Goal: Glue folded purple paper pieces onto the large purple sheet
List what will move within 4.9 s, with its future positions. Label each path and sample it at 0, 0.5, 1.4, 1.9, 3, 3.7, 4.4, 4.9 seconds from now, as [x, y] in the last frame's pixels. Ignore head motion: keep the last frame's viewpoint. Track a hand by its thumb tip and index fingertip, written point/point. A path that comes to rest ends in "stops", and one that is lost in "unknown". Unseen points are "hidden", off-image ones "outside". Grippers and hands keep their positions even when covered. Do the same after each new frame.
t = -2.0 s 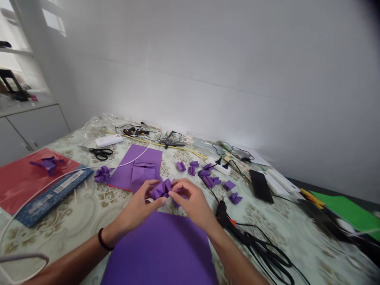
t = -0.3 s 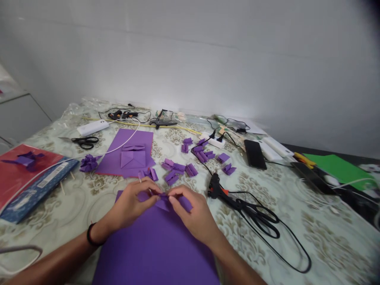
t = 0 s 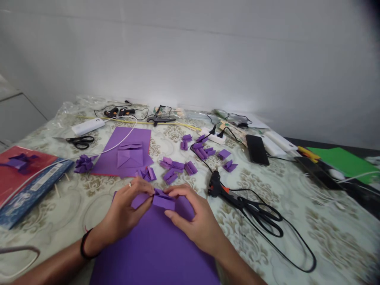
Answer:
black hot glue gun: [218, 188] [218, 188] [218, 188] [219, 187] [190, 207] [192, 206] [198, 205] [194, 204]
small folded purple paper piece: [163, 199] [163, 203] [159, 197] [158, 192] [161, 197] [160, 194] [159, 192] [157, 192]
left hand: [151, 195]/[155, 196] [156, 200]/[160, 198] [156, 193]/[154, 190] [152, 189]/[153, 189] [162, 205]/[166, 191] [160, 202]/[164, 189] [158, 199]/[161, 185] [156, 196]/[162, 186]
right hand: [167, 209]/[168, 197] [173, 211]/[171, 209] [202, 183]/[201, 179] [224, 195]/[220, 187] [178, 209]/[193, 220] [180, 206]/[194, 219] [184, 203]/[200, 215] [182, 204]/[193, 213]

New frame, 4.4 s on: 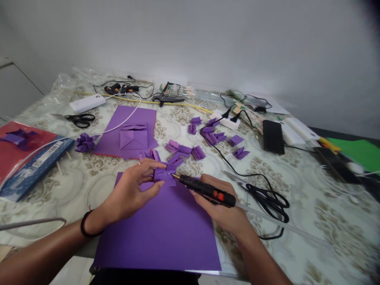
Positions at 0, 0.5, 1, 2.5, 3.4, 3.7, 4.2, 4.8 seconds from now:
black hot glue gun: [207, 190] [202, 190] [209, 176] [230, 173] stops
small folded purple paper piece: [164, 176] [163, 175] [163, 174] [171, 180] [172, 181] [171, 181] [171, 188] [170, 195]
left hand: [163, 182]/[167, 168] [160, 179]/[168, 169] [161, 180]/[168, 169] [168, 187]/[171, 187] [171, 191]/[173, 189] [168, 189]/[172, 188] [164, 194]/[167, 198] [165, 195]/[162, 207]
right hand: [191, 188]/[207, 200] [187, 188]/[199, 197] [199, 178]/[208, 184] [176, 186]/[176, 189] [178, 187]/[173, 189] [178, 188]/[174, 191] [184, 196]/[174, 186] [177, 209]/[167, 192]

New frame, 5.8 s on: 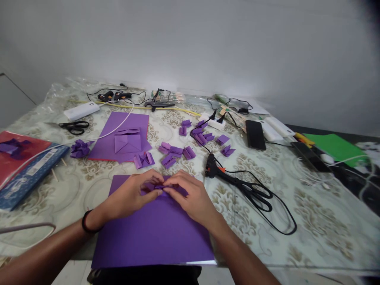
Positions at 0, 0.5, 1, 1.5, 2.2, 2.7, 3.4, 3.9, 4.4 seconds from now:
black hot glue gun: [215, 169] [216, 168] [229, 160] [207, 189] [185, 189] [185, 188] [192, 186] [190, 185] [184, 185]
small folded purple paper piece: [160, 188] [159, 190] [156, 181] [155, 178] [158, 180] [157, 179] [155, 177] stops
left hand: [162, 190]/[165, 186] [156, 181]/[162, 187] [158, 178]/[160, 178] [157, 184]/[162, 170] [160, 187]/[166, 170] [158, 186]/[164, 169] [156, 182]/[161, 166] [155, 181]/[160, 167] [155, 181]/[165, 171]
right hand: [164, 187]/[163, 189] [220, 170]/[221, 163] [227, 170]/[228, 161] [189, 193]/[194, 200] [173, 192]/[187, 201] [174, 190]/[188, 200] [179, 188]/[191, 198] [179, 187]/[193, 196] [178, 187]/[189, 195]

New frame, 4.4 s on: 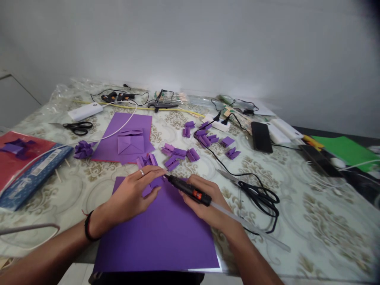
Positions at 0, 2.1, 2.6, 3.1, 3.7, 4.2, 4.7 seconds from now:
black hot glue gun: [189, 189] hidden [227, 180] stops
small folded purple paper piece: [156, 181] [162, 181] [166, 184] stops
left hand: [158, 184]/[168, 173] [161, 190]/[167, 170] [164, 191]/[169, 174] [163, 193]/[165, 189] [162, 189]/[167, 184] [162, 187]/[165, 185] [164, 188]/[165, 189]

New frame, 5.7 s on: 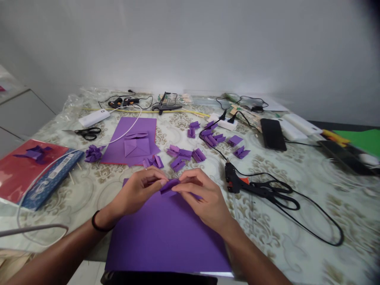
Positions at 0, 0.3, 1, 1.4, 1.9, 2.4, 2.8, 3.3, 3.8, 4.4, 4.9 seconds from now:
small folded purple paper piece: [170, 186] [171, 187] [171, 181] [171, 181] [172, 180] [169, 193] [168, 190] [171, 187] [171, 191] [171, 186] [197, 163]
left hand: [166, 181]/[168, 184] [166, 183]/[168, 187] [161, 180]/[160, 185] [158, 178]/[157, 183] [167, 183]/[166, 186] [170, 193]/[169, 185] [168, 188]/[166, 190] [168, 187]/[165, 193] [170, 193]/[164, 199] [170, 187]/[164, 196] [150, 169]/[149, 154]
right hand: [181, 186]/[171, 191] [181, 185]/[174, 192] [178, 184]/[178, 178] [179, 183]/[180, 176] [175, 181]/[180, 193] [171, 188]/[178, 199] [169, 190]/[176, 199] [168, 192]/[174, 200] [169, 194]/[178, 204] [169, 189]/[177, 200] [199, 166]/[199, 162]

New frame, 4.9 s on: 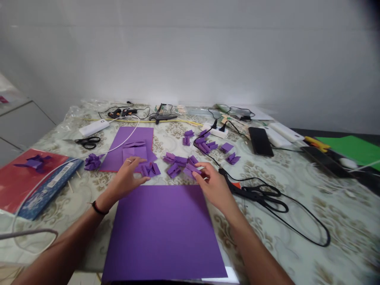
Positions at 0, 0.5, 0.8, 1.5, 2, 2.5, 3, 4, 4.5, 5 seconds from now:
small folded purple paper piece: [192, 170] [199, 175] stops
medium folded purple paper piece: [150, 169] [161, 171] [173, 184] [175, 187] [176, 183] [177, 181] [180, 193] [165, 192] [166, 197] [168, 199]
large folded purple paper box: [134, 152] [134, 152] [134, 152] [135, 151] [137, 149] [139, 146] [158, 227] [161, 215] [164, 214] [169, 212]
left hand: [148, 176]/[147, 162] [155, 180]/[156, 166] [152, 174]/[149, 155] [138, 146]/[136, 141] unknown
right hand: [193, 173]/[193, 169] [181, 176]/[179, 171] [172, 183]/[177, 191] [173, 188]/[176, 189] [176, 182]/[178, 181] [181, 178]/[185, 174] [181, 187]/[179, 180] [170, 194]/[167, 182] [171, 198]/[170, 192] [173, 196]/[174, 203]

